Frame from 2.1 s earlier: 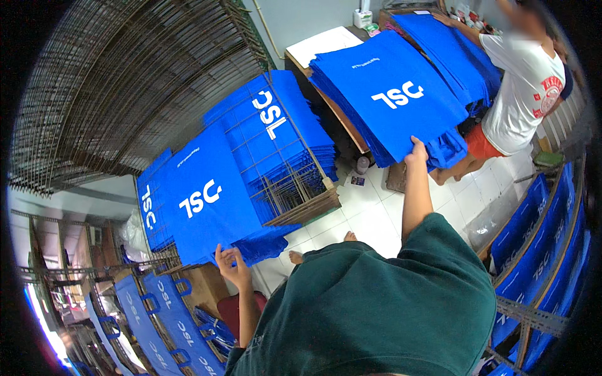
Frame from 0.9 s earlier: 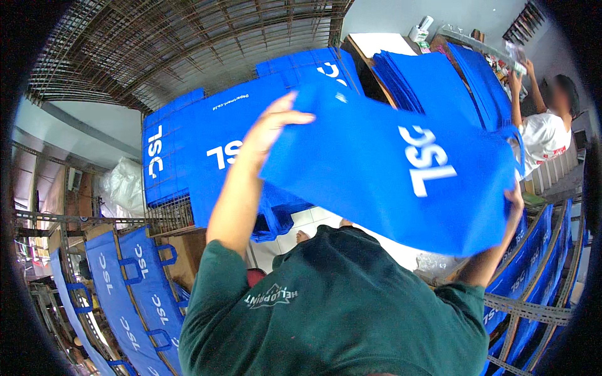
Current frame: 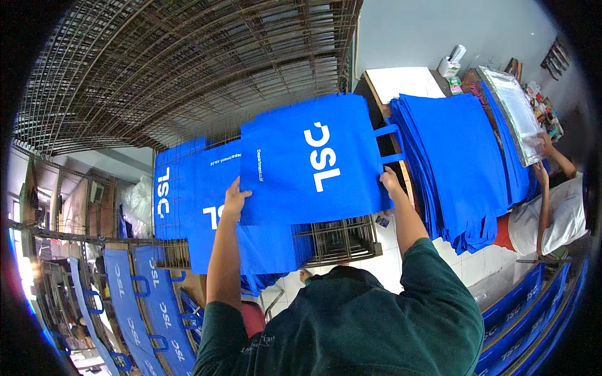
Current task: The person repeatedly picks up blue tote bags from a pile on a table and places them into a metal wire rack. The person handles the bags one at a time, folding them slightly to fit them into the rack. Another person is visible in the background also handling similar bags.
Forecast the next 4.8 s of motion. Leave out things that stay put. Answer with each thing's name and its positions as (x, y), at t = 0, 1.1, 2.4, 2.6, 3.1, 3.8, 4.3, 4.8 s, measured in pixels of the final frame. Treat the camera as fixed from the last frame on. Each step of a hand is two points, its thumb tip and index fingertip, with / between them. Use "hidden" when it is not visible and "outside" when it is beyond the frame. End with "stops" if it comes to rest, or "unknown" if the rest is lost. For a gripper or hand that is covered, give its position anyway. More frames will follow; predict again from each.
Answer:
blue DSL tote bag: (310, 160) (310, 160) (319, 154) (322, 153) (314, 150) stops
blue DSL tote bag: hidden hidden (476, 135) (476, 135) (476, 135) (499, 166) (510, 202) outside
left hand: (250, 194)/(240, 176) (248, 198)/(239, 179) (262, 196)/(263, 186) (263, 194)/(262, 183) (259, 210)/(246, 196) (243, 249)/(232, 237) (259, 243)/(254, 233) (308, 227)/(305, 211)
right hand: (380, 178)/(383, 168) (378, 149)/(385, 156) (395, 155)/(396, 147) (396, 156)/(398, 149) (474, 178)/(448, 169) (459, 174)/(452, 175) (494, 176)/(504, 185) (528, 293)/(560, 252)

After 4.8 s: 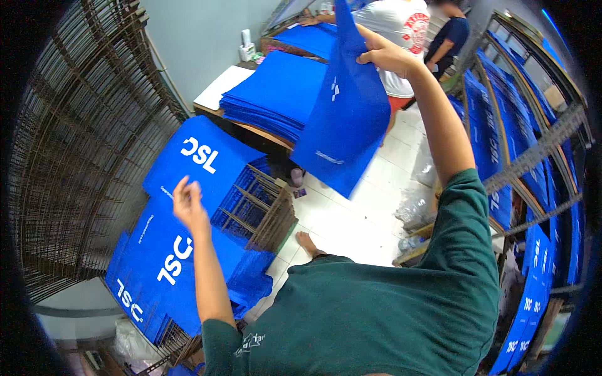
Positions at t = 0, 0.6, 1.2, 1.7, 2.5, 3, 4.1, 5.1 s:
blue DSL tote bag: (343, 103) (459, 180) (448, 212) (351, 167) (119, 315) (85, 308) (135, 298) (128, 293)
left hand: (197, 185)/(189, 178) (306, 181)/(310, 172) (382, 152)/(374, 141) (305, 157)/(314, 130) unknown
right hand: (359, 60)/(347, 27) (473, 116)/(437, 65) (453, 139)/(456, 116) (442, 221)/(408, 238) (93, 265)/(79, 255) (85, 273)/(75, 260) (170, 289)/(170, 287) (311, 161)/(315, 162)

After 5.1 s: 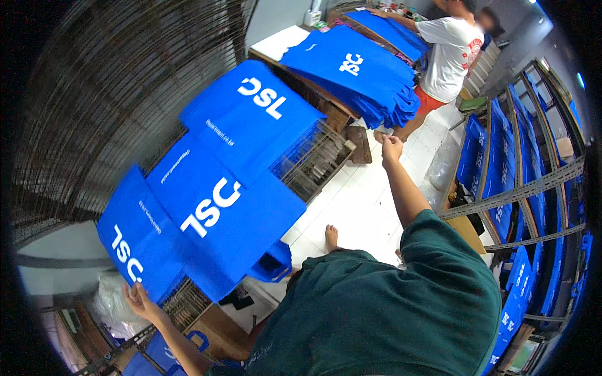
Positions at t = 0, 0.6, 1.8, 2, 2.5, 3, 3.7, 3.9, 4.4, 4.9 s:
blue DSL tote bag: (340, 62) (378, 54) (411, 60) (418, 65) (418, 107) (368, 86) (219, 209) (231, 204) (208, 205) (205, 211)
metal wire rack shelf: hidden (114, 88) (222, 176) (222, 175) (208, 185) stops
right hand: (381, 135)/(384, 136) (380, 113)/(377, 105) (416, 55)/(416, 52) (424, 53)/(425, 50) (424, 102)/(427, 90) (408, 162)/(379, 162) (295, 179)/(286, 169) (298, 182)/(291, 176) (284, 188)/(275, 177) (285, 181)/(277, 170)

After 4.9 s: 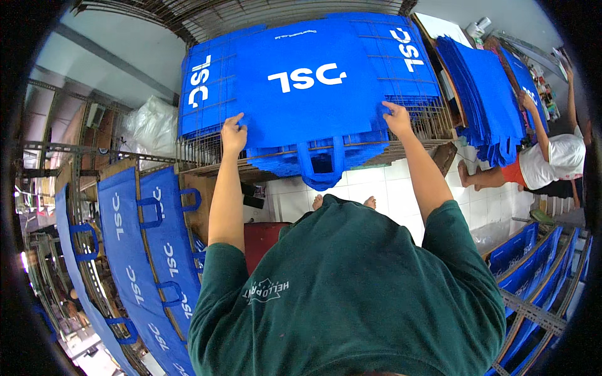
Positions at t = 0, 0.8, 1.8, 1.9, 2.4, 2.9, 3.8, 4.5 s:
blue DSL tote bag: (306, 86) (313, 96) (327, 73) stops
blue DSL tote bag: (522, 85) (522, 85) (522, 85) (522, 85) (494, 97) (504, 107) (511, 206) (411, 46)
left hand: (244, 126)/(243, 114) (247, 139)/(244, 128) (231, 139)/(219, 131) (228, 145)/(212, 140) (326, 144)/(308, 134) (441, 140)/(437, 143) (492, 133)/(493, 143) (352, 22)/outside
right hand: (386, 116)/(385, 104) (386, 133)/(387, 122) (426, 122)/(430, 118) (462, 128)/(463, 130) (491, 143)/(489, 146) (525, 141)/(527, 136) (533, 289)/(540, 270) (489, 103)/(486, 75)

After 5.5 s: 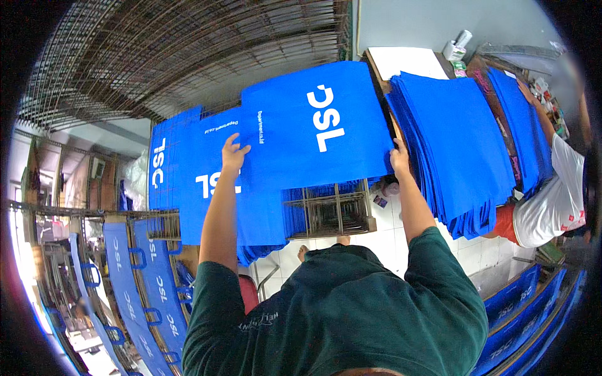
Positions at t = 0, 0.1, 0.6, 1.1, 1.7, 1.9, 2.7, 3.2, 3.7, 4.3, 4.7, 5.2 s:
left hand: (250, 148)/(239, 134) (247, 151)/(242, 142) (253, 155)/(256, 144) (252, 156)/(252, 145) (251, 153)/(251, 143) (252, 152)/(251, 143) (239, 213)/(234, 206) (259, 289)/(255, 287) (273, 269)/(272, 262) (302, 286)/(298, 276) (309, 292)/(306, 282) (300, 302)/(298, 293)
right hand: (394, 151)/(395, 139) (392, 147)/(391, 136) (401, 147)/(401, 135) (397, 148)/(398, 137) (399, 148)/(400, 139) (402, 148)/(403, 139) (403, 178)/(406, 174) (367, 236)/(373, 229) (376, 266)/(382, 258) (408, 315)/(413, 311) (408, 315)/(413, 311) (409, 310)/(414, 305)

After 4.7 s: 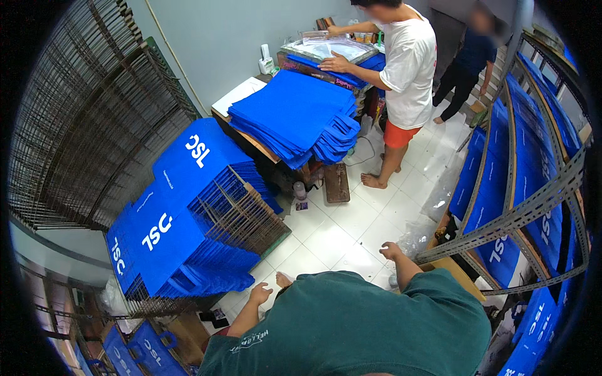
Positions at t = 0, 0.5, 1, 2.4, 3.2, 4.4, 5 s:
left hand: (273, 291)/(267, 285) (275, 306)/(269, 301) (279, 295)/(275, 292) (275, 307)/(271, 307) (279, 301)/(275, 301) (273, 303)/(270, 304) (256, 293)/(253, 293)
right hand: (380, 251)/(383, 246) (374, 245)/(377, 240) (376, 245)/(379, 240) (375, 252)/(378, 247) (376, 249)/(379, 243) (370, 252)/(374, 246) (236, 236)/(222, 213)

